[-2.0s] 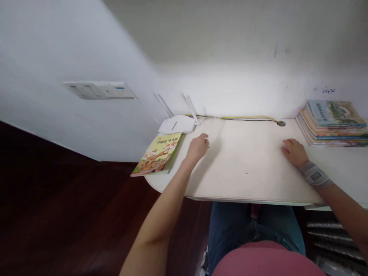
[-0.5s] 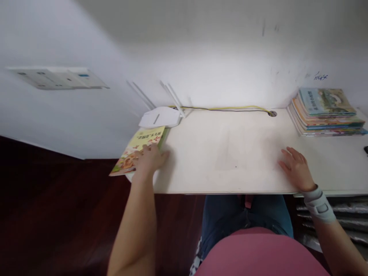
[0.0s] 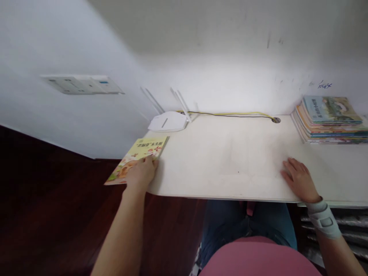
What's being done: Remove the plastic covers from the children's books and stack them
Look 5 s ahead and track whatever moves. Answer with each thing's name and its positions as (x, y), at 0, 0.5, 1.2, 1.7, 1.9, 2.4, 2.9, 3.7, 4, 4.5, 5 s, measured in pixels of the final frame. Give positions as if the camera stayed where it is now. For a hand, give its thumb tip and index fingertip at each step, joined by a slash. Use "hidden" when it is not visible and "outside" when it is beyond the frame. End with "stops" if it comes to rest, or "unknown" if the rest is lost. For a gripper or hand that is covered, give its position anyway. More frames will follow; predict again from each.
yellow children's book: (138, 159) (135, 147) (257, 150) (230, 152) (230, 152) (227, 152) (226, 152) (229, 146) (240, 149) (239, 151) (238, 152)
clear plastic book cover: (256, 155) (256, 155) (256, 155) (256, 155) (256, 155) (256, 155) (256, 155) (256, 155) (256, 155) (256, 155) (267, 153)
left hand: (158, 160)/(153, 160) (149, 152)/(141, 159) (242, 145)/(245, 148) (210, 151)/(213, 150) (213, 159)/(211, 153) (219, 174)/(211, 161) (217, 168)/(210, 157) (223, 158)/(215, 143) (270, 179)/(268, 152) (265, 178)/(264, 162) (262, 172)/(262, 162)
right hand: (283, 172)/(283, 163) (283, 172)/(283, 163) (281, 173)/(278, 164) (281, 174)/(279, 165) (279, 171)/(277, 162) (242, 182)/(239, 171) (241, 187)/(236, 176) (244, 178)/(241, 169) (270, 168)/(269, 158) (272, 179)/(272, 172) (274, 177)/(272, 165)

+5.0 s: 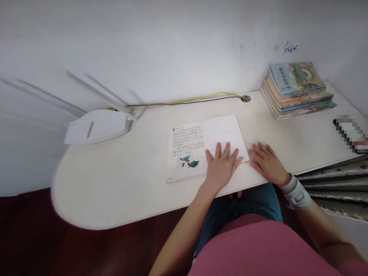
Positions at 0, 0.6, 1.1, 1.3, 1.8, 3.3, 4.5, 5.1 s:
yellow children's book: (206, 148) (204, 151) (208, 152) (208, 154) (213, 156) (216, 155) (216, 152) (217, 149)
clear plastic book cover: (241, 140) (241, 141) (243, 141) (243, 142) (242, 143) (238, 146) (235, 144) (232, 145)
left hand: (239, 162)/(238, 151) (240, 161)/(237, 150) (245, 166)/(242, 153) (247, 169)/(243, 155) (254, 171)/(247, 155) (244, 147)/(235, 126) (241, 145)/(235, 123) (236, 160)/(230, 137)
right hand: (252, 163)/(248, 152) (250, 165)/(248, 151) (251, 161)/(254, 143) (251, 162)/(255, 143) (251, 162)/(255, 142) (237, 138)/(239, 126) (247, 142)/(248, 126) unknown

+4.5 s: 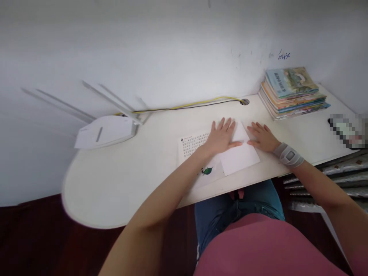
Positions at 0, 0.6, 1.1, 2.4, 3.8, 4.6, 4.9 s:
yellow children's book: (217, 152) (218, 149) (219, 150) (220, 150) (226, 145) stops
clear plastic book cover: (236, 146) (232, 147) (230, 147) (224, 149) (226, 147) (225, 143) (225, 143)
left hand: (241, 145)/(235, 124) (236, 159)/(231, 138) (239, 157)/(236, 137) (185, 166)/(186, 152) (202, 165)/(194, 154) stops

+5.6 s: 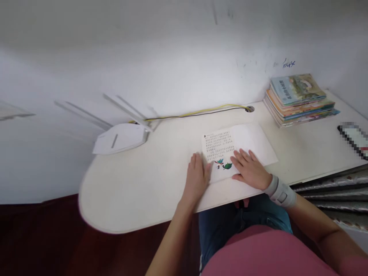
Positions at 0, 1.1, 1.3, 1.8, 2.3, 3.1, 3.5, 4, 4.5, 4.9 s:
yellow children's book: (235, 152) (235, 153) (237, 153) (236, 151) (225, 151) (249, 152) (250, 150) (243, 153) (240, 151) (238, 154)
clear plastic book cover: (233, 153) (230, 154) (231, 154) (231, 152) (217, 157) (218, 160) (220, 158) (216, 156) (207, 159) (206, 160)
left hand: (209, 164)/(200, 154) (204, 167)/(196, 157) (200, 167)/(188, 158) (204, 167)/(200, 161) (195, 151)/(193, 158) (197, 170)/(195, 158) (241, 170)/(233, 155) (229, 166)/(224, 151) (210, 160)/(203, 148) (216, 164)/(204, 149)
right hand: (232, 177)/(230, 159) (236, 177)/(235, 158) (236, 178)/(235, 158) (236, 176)/(236, 159) (237, 173)/(233, 150) (269, 152)/(270, 140) (275, 147)/(267, 142) (216, 155)/(208, 143) (217, 157)/(211, 147) (212, 147)/(204, 134)

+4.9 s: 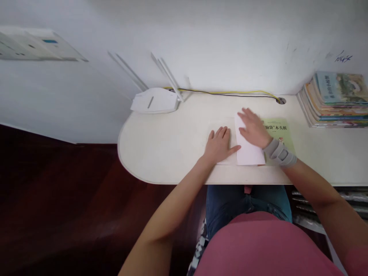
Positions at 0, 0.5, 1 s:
left hand: (239, 146)/(229, 129) (238, 141)/(228, 130) (235, 125)/(234, 117)
right hand: (241, 128)/(235, 114) (248, 124)/(250, 111) (247, 125)/(249, 118)

